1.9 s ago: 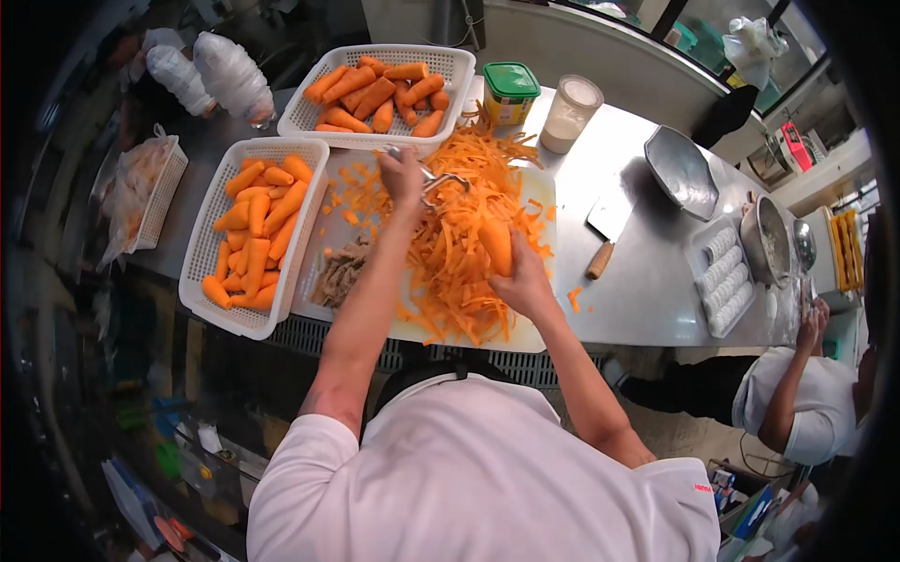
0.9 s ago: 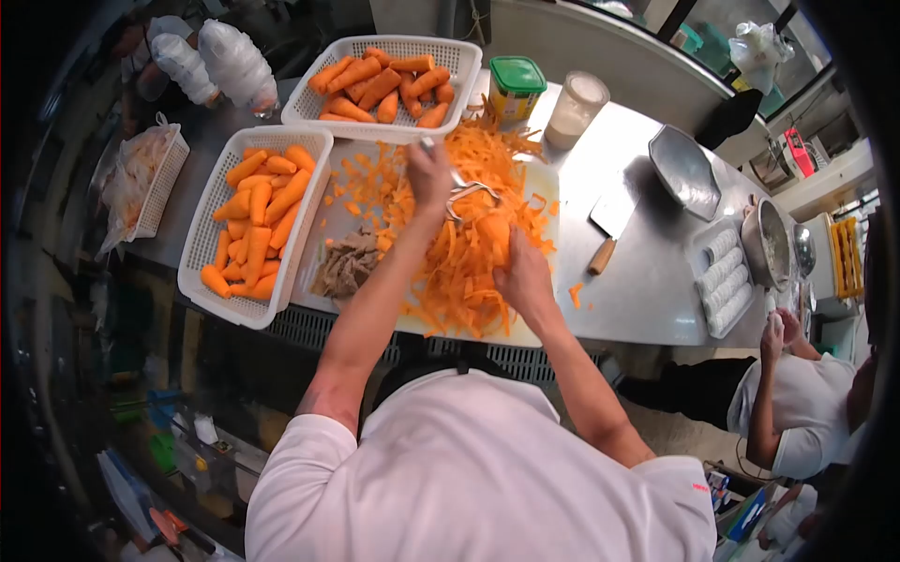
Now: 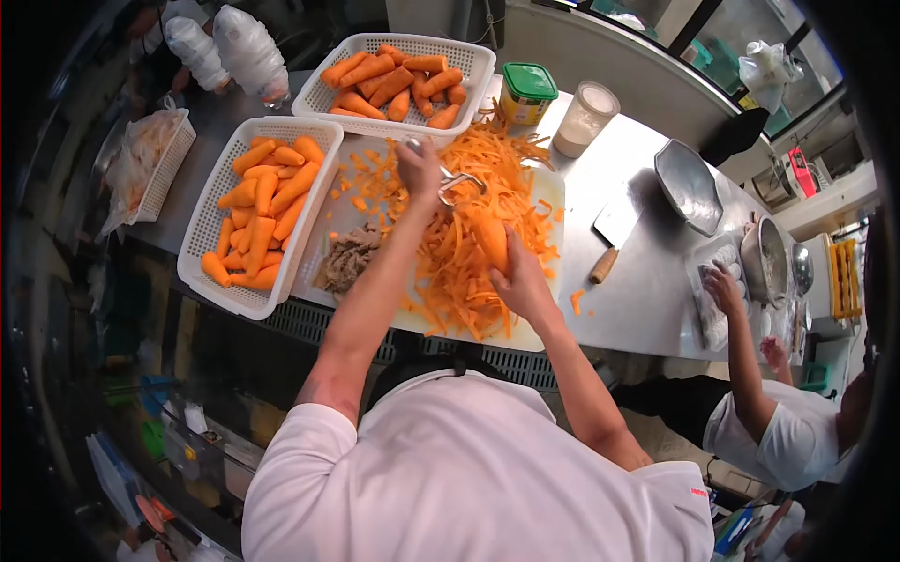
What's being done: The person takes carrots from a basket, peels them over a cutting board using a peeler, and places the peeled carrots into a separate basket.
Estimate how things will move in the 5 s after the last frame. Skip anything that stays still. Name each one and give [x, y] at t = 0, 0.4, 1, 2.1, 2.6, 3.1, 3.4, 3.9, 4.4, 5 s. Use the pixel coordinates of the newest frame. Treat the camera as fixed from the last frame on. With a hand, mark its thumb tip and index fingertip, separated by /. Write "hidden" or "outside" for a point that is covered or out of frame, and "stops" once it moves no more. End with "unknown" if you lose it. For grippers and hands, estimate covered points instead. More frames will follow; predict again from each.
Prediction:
metal Y-shaped peeler: [446, 177] [475, 199] [457, 184] [388, 255] [394, 272] [378, 246] [485, 150] [508, 163] [504, 172] [488, 249]
tapered carrot: [491, 239] [493, 242] [483, 233] [335, 166] [262, 163] stops
tapered carrot: [443, 118] [443, 118] [443, 118] [443, 118] [435, 124] [490, 106] [501, 177] [521, 192] [514, 201] [529, 198]
left hand: [429, 138]/[425, 151] [462, 150]/[452, 157] [440, 144]/[431, 152] [363, 222]/[364, 234] [363, 274]/[363, 276] [383, 256]/[377, 236] [488, 170]/[483, 152] [510, 186]/[507, 168] [505, 190]/[502, 173] [481, 262]/[483, 244]
right hand: [493, 267]/[507, 224] [498, 270]/[507, 230] [498, 255]/[498, 220] [348, 182]/[349, 150] [446, 123]/[429, 121] [495, 67]/[477, 81] [535, 138]/[503, 143] [556, 156]/[523, 155] [547, 168]/[518, 165] [560, 173]/[530, 168]

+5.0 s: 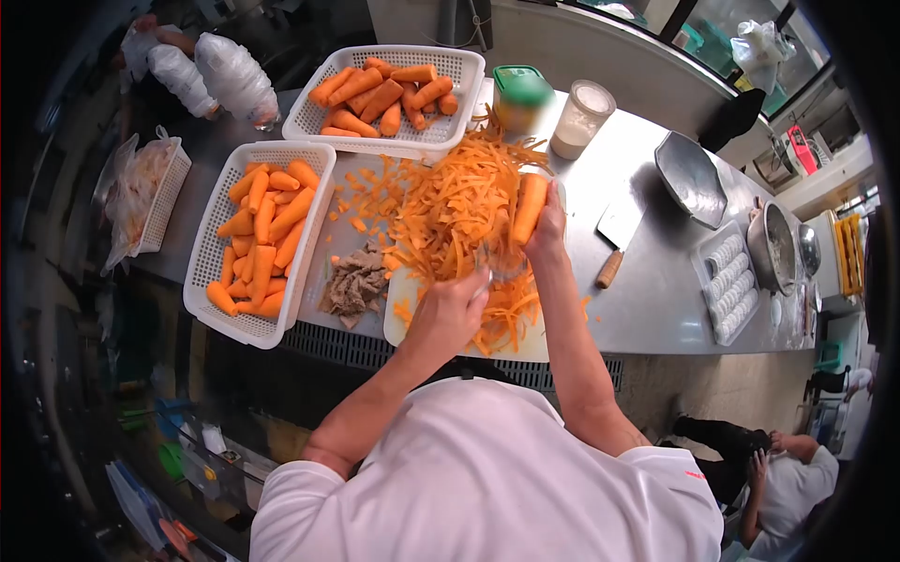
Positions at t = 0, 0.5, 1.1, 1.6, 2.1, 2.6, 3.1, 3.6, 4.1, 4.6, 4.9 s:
metal Y-shaped peeler: [488, 271] [493, 265] [499, 194] [501, 237] [499, 285] [501, 254] [494, 198] [501, 194] [500, 227] [503, 274] [468, 223]
left hand: [482, 285]/[483, 266] [490, 295]/[493, 277] [499, 213]/[497, 195] [498, 260]/[497, 239] [486, 284]/[488, 264] [496, 285]/[499, 263] [490, 222]/[489, 203] [501, 213]/[497, 192] [500, 255]/[497, 233] [503, 300]/[506, 279] [455, 255]/[457, 229]

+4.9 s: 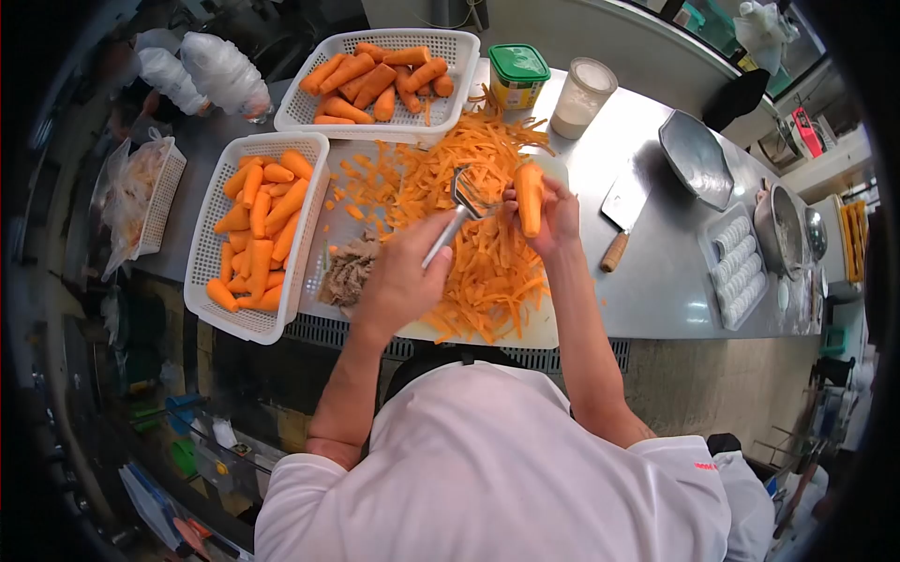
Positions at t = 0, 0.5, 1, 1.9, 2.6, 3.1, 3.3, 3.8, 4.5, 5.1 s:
metal Y-shaped peeler: [463, 211] [459, 221] [458, 196] [437, 192] [476, 213] [430, 182] [473, 209] [479, 211] [474, 205] [470, 206]
tapered carrot: [529, 198] [479, 253] [496, 255] [506, 262] [491, 253] [510, 258] [495, 255] [495, 249] [504, 251] [495, 245]
left hand: [450, 245]/[452, 217] [422, 157]/[425, 165] [442, 143]/[442, 153] [409, 143]/[412, 155] [459, 154]/[456, 166] [393, 135]/[394, 146] [454, 150]/[452, 158] [449, 149]/[448, 157] [443, 148]/[443, 158] [446, 155]/[443, 167]
right hand: [550, 172]/[519, 175] [466, 280]/[463, 254] [490, 274]/[496, 240] [497, 262]/[499, 231] [489, 278]/[498, 238] [500, 266]/[508, 236] [482, 271]/[490, 238] [494, 269]/[504, 234] stops

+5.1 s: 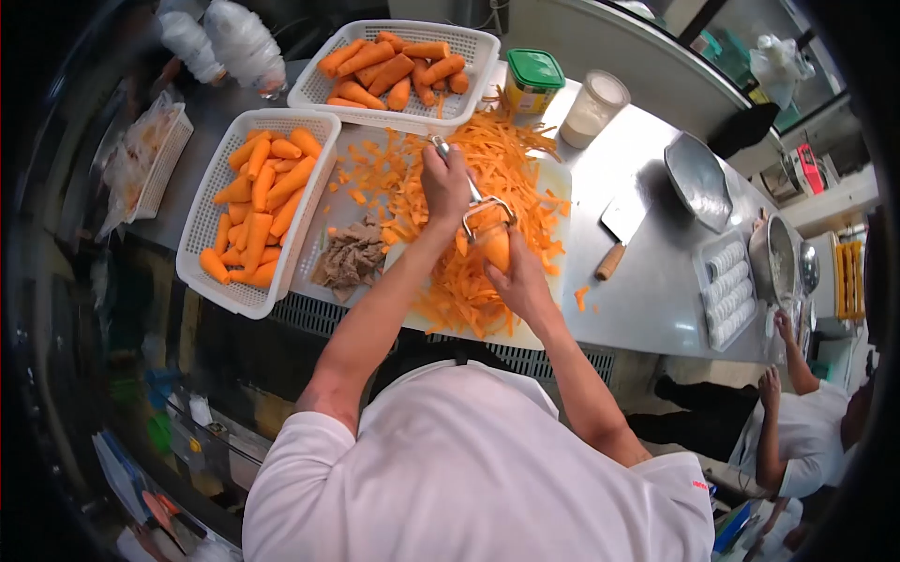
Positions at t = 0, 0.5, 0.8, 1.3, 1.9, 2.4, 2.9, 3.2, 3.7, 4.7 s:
metal Y-shaped peeler: [477, 198] [399, 250] [403, 259] [403, 279] [486, 146] [505, 158] [494, 168] [487, 179] [504, 165] [500, 244]
tapered carrot: [494, 243] [312, 156] [272, 182] stops
thick blunt carrot: [443, 69] [443, 69] [435, 63] [433, 77] [513, 174] [523, 184] [510, 191] [517, 188] [515, 196] [532, 193]
left hand: [459, 146]/[454, 157] [364, 217]/[366, 225] [374, 257]/[371, 260] [399, 296]/[393, 281] [490, 170]/[481, 145] [507, 179]/[503, 156] [497, 186]/[493, 166] [486, 203]/[480, 180] [500, 192]/[496, 167] [495, 253]/[491, 228]
right hand: [492, 262]/[506, 228] [347, 159]/[358, 115] [415, 85]/[423, 63] [444, 86]/[442, 63] [539, 132]/[511, 138] [553, 151]/[523, 148] [539, 155]/[513, 154] [550, 159]/[522, 154] [546, 158]/[516, 160] [563, 165]/[534, 165]

